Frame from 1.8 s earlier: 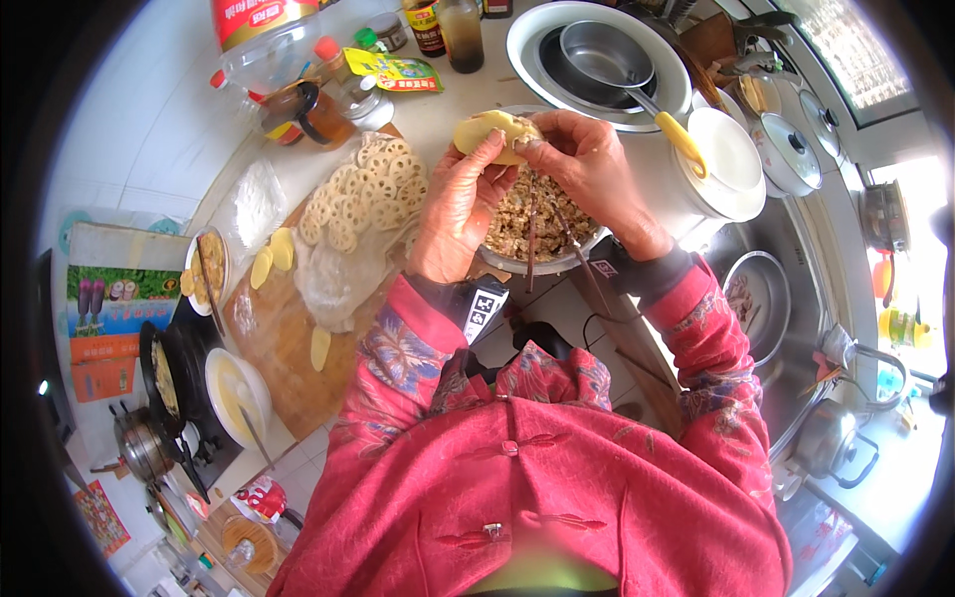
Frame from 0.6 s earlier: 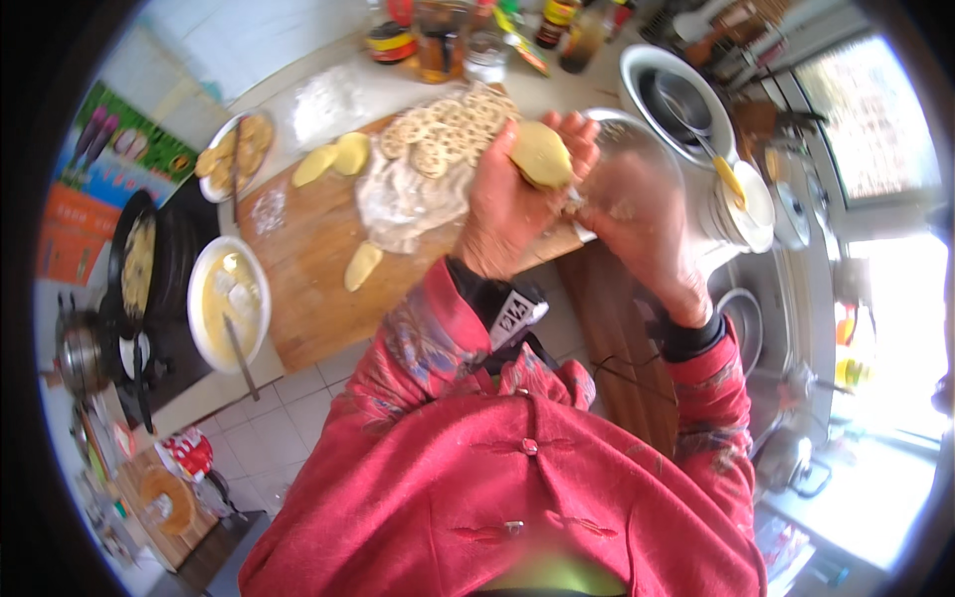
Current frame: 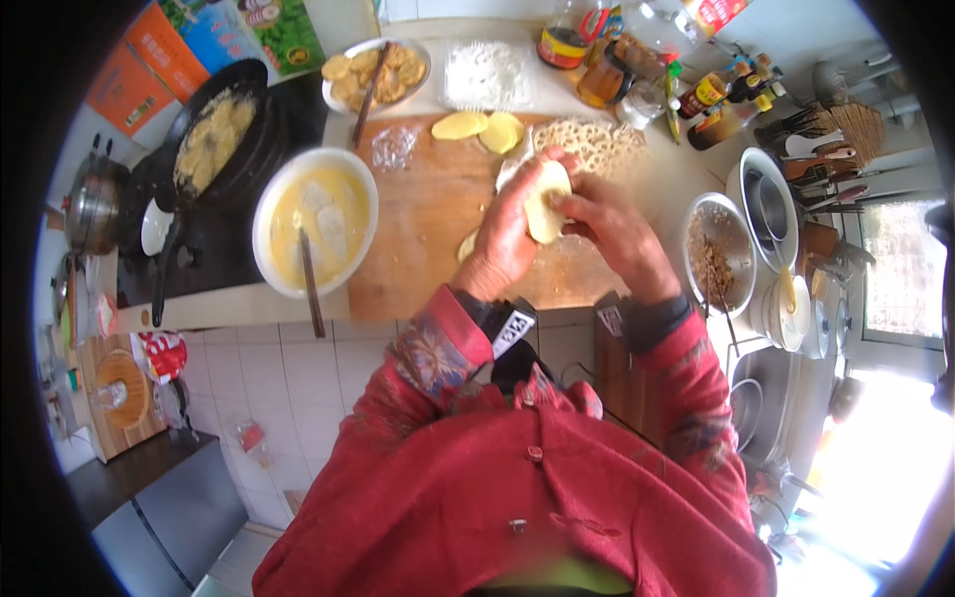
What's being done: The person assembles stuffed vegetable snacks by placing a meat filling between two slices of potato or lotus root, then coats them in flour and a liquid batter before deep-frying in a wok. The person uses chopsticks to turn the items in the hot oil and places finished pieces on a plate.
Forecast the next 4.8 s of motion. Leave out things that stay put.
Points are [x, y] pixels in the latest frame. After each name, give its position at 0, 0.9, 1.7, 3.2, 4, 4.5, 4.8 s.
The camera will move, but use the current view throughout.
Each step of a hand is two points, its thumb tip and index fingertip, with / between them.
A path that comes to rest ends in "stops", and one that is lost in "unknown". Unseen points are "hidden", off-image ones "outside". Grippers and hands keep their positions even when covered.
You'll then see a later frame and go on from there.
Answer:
stuffed potato sandwich: [546, 201] [479, 65] [479, 65] [486, 83] [486, 91] [484, 89] [487, 83]
left hand: [524, 161]/[558, 150] [422, 271]/[409, 262] stops
right hand: [562, 195]/[553, 192] [491, 57]/[501, 57] [464, 62]/[483, 63] [490, 78]/[495, 74] [494, 97]/[488, 81] [488, 95]/[490, 91] [507, 71]/[510, 66]

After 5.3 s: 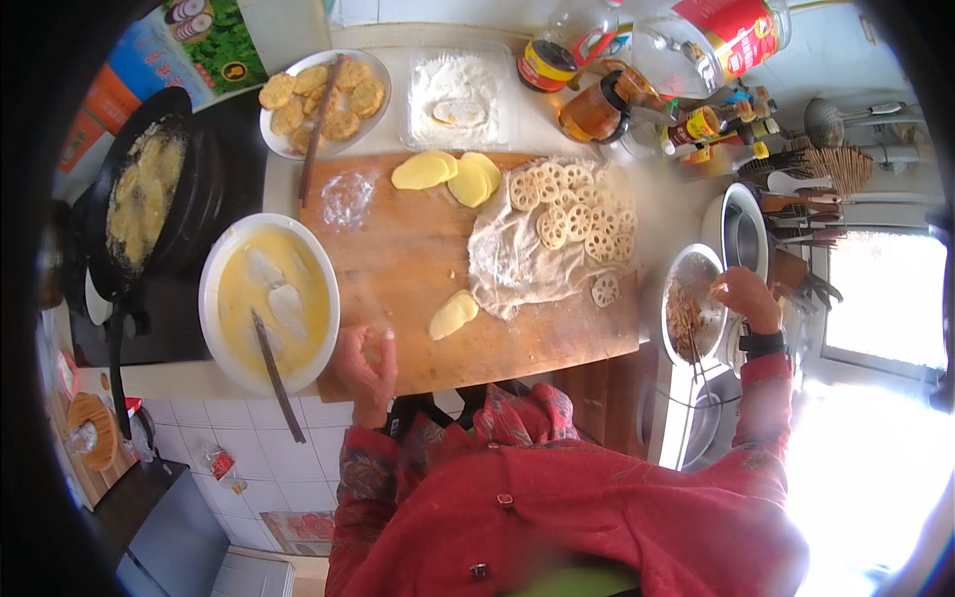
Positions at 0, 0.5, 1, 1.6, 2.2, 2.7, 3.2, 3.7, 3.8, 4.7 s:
stuffed potato sandwich: [458, 112] [455, 112] [443, 106] [453, 92] [500, 257] stops
yellow potato slice: [430, 169] [430, 169] [430, 169] [430, 169] [430, 169] [430, 169] [413, 177] [494, 320] [512, 325] [526, 315]
yellow potato slice: [419, 172] [419, 172] [419, 172] [419, 172] [419, 172] [419, 172] [408, 178] [499, 322] [518, 325] [574, 321]
left hand: [387, 334]/[372, 327] [391, 337]/[374, 331] [391, 337]/[375, 330] [385, 338]/[372, 329] [389, 329]/[372, 324] [391, 325]/[375, 322] [392, 325]/[378, 321] [471, 291]/[488, 273] [489, 293]/[509, 279] [511, 294]/[524, 280]
right hand: [717, 267]/[714, 263] [455, 114]/[455, 94] [452, 95]/[456, 87] [458, 104]/[457, 86] [504, 263]/[502, 238] [436, 175]/[444, 152] [422, 185]/[425, 164] [496, 340]/[505, 314] [511, 349]/[520, 322] [583, 325]/[589, 306]

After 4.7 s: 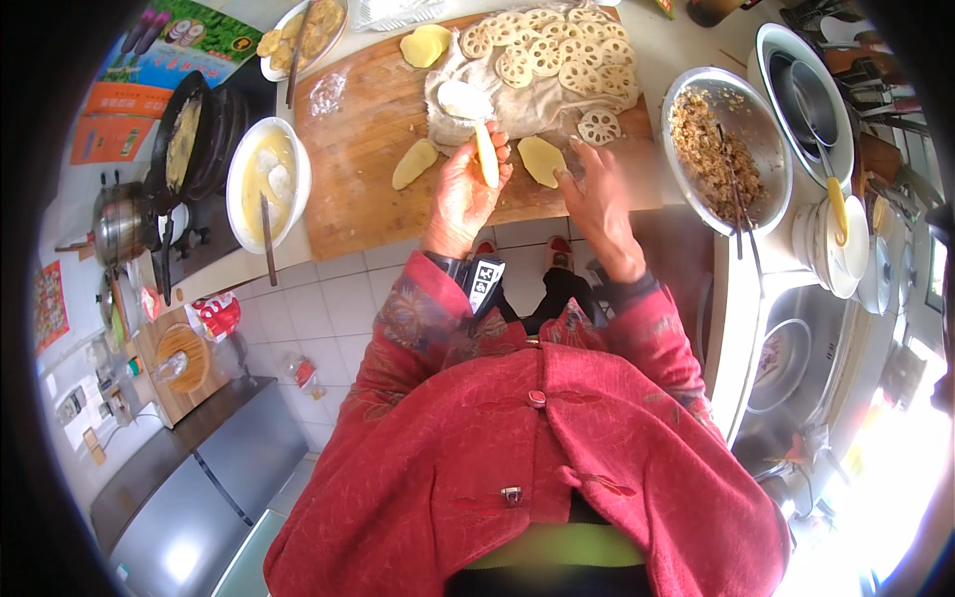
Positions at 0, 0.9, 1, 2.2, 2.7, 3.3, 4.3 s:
yellow potato slice: [486, 155] [616, 138] [615, 138] [631, 129] [635, 132] [713, 121] [705, 117]
pair of dark wooden chopsticks: [739, 201] hidden hidden [764, 190] [751, 189] [802, 220] [720, 227]
left hand: [472, 137]/[493, 125] [583, 103]/[619, 102] [583, 99]/[623, 102] [631, 105]/[632, 104] [618, 96]/[634, 99] [697, 79]/[720, 93] [716, 120]/[715, 92]
right hand: [568, 167]/[577, 146] [707, 210]/[713, 189] [707, 205]/[710, 187] [744, 169]/[739, 172] [745, 162]/[736, 167] [800, 220]/[802, 212] [715, 242]/[738, 187]

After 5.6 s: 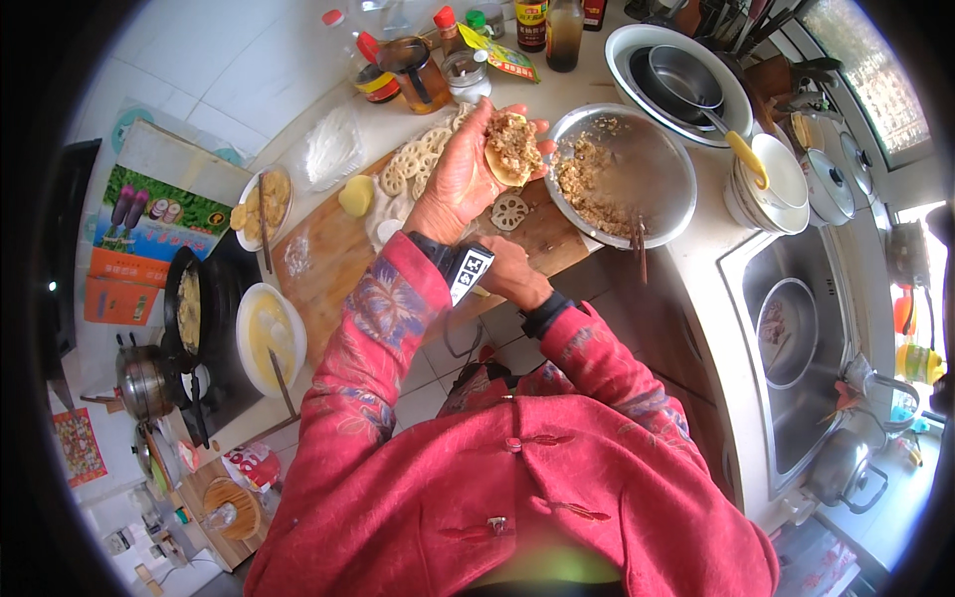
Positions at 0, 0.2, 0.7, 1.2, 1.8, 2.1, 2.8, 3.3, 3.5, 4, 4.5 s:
yellow potato slice: [509, 152] [507, 153] [579, 165] [587, 158] [596, 150] [609, 135] [607, 141] [585, 127] [581, 121] [609, 146] [580, 128]
yellow potato slice: [514, 271] [520, 274] [591, 163] [595, 155] [599, 146] [610, 131] [607, 135] [584, 127] [578, 121] [607, 144] [576, 128]
left hand: [485, 102]/[528, 107] [514, 145]/[519, 112] [557, 127]/[593, 128] [554, 115]/[599, 113] [581, 118]/[605, 117] [607, 123]/[610, 108] [617, 134]/[611, 123] [596, 120]/[587, 111] [584, 116]/[571, 106] [618, 139]/[613, 127] [583, 113]/[578, 109]
right hand: [471, 266]/[472, 257] [532, 283]/[536, 261] [610, 158]/[614, 145] [569, 150]/[579, 110] [678, 98]/[664, 93] [619, 147]/[617, 142] [626, 155]/[635, 152] [629, 168]/[629, 132] [634, 176]/[636, 152] [634, 140]/[628, 126] [639, 156]/[635, 127]

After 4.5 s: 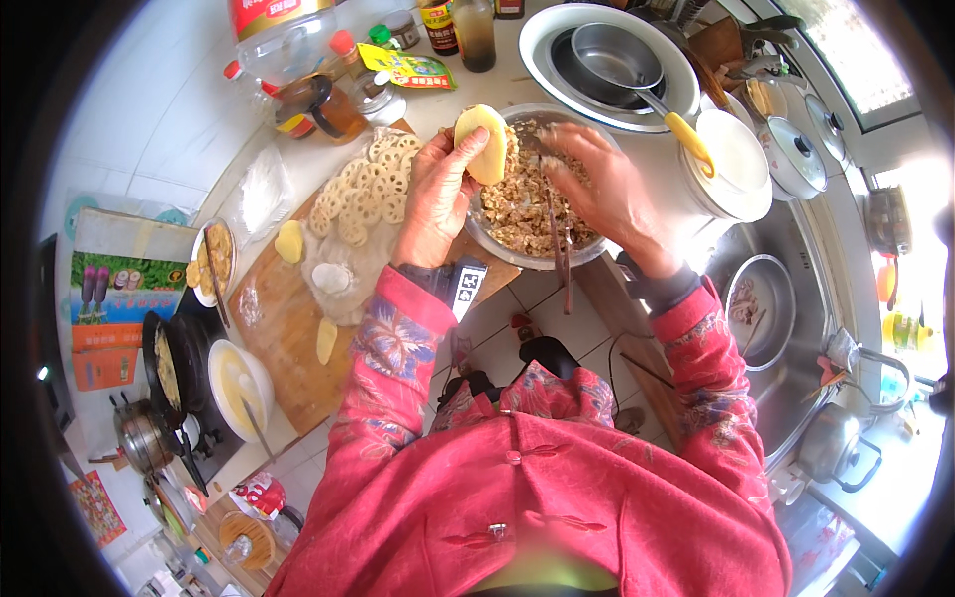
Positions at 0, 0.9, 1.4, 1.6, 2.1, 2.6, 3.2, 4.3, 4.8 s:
yellow potato slice: [483, 145] [501, 134] [496, 147] [465, 129] [471, 132] [473, 129] [498, 171] [450, 138] [429, 202]
yellow potato slice: [480, 145] [499, 144] [493, 145] [460, 129] [466, 131] [470, 126] [495, 171] [451, 133] [432, 196]
left hand: [482, 130]/[481, 121] [482, 142]/[486, 119] [480, 131]/[496, 123] [448, 118]/[463, 108] [445, 122]/[462, 110] [466, 124]/[463, 111] [506, 162]/[509, 142] [406, 121]/[438, 111] [379, 156]/[433, 119]
right hand: [549, 168]/[543, 134] [525, 158]/[527, 134] [519, 178]/[529, 112] [533, 221]/[535, 180] [513, 217]/[513, 163] [534, 195]/[523, 158] [537, 137]/[530, 124] [577, 162]/[584, 174] [426, 218]/[411, 141]

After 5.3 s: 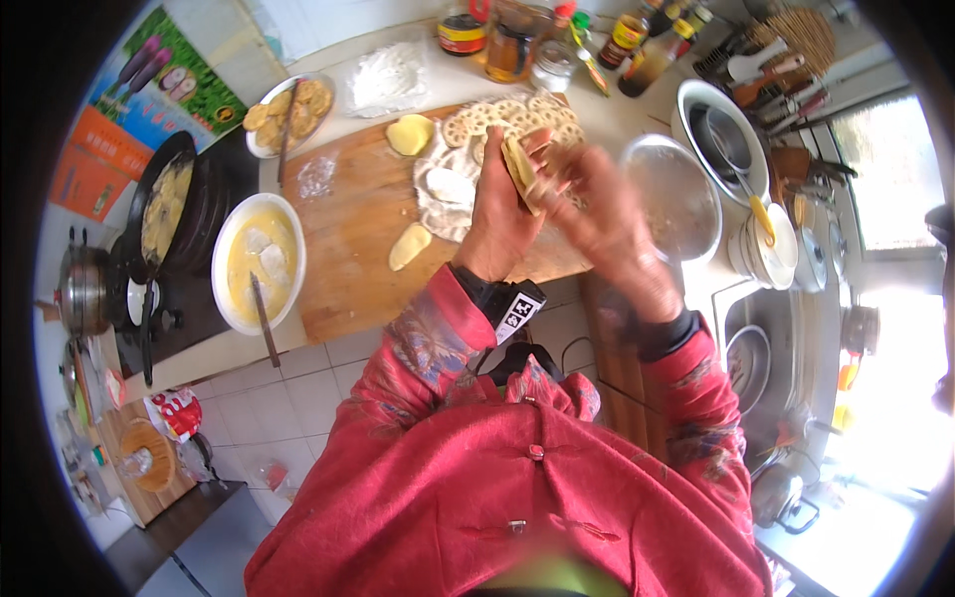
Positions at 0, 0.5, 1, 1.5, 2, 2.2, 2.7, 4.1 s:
yellow potato slice: [518, 175] [426, 134] [405, 80] [406, 103] [399, 105] [394, 98] [399, 93] [398, 87]
yellow potato slice: [524, 172] [427, 131] [404, 78] [405, 100] [398, 103] [393, 96] [399, 93] [398, 87]
left hand: [491, 129]/[549, 130] [359, 189]/[385, 179] [370, 279]/[369, 288] stops
right hand: [542, 192]/[556, 158] [423, 133]/[416, 128] [396, 83]/[405, 80] [391, 97]/[395, 86] [387, 104]/[391, 92] [390, 97]/[395, 89] [396, 76]/[397, 64] [406, 78]/[403, 69]

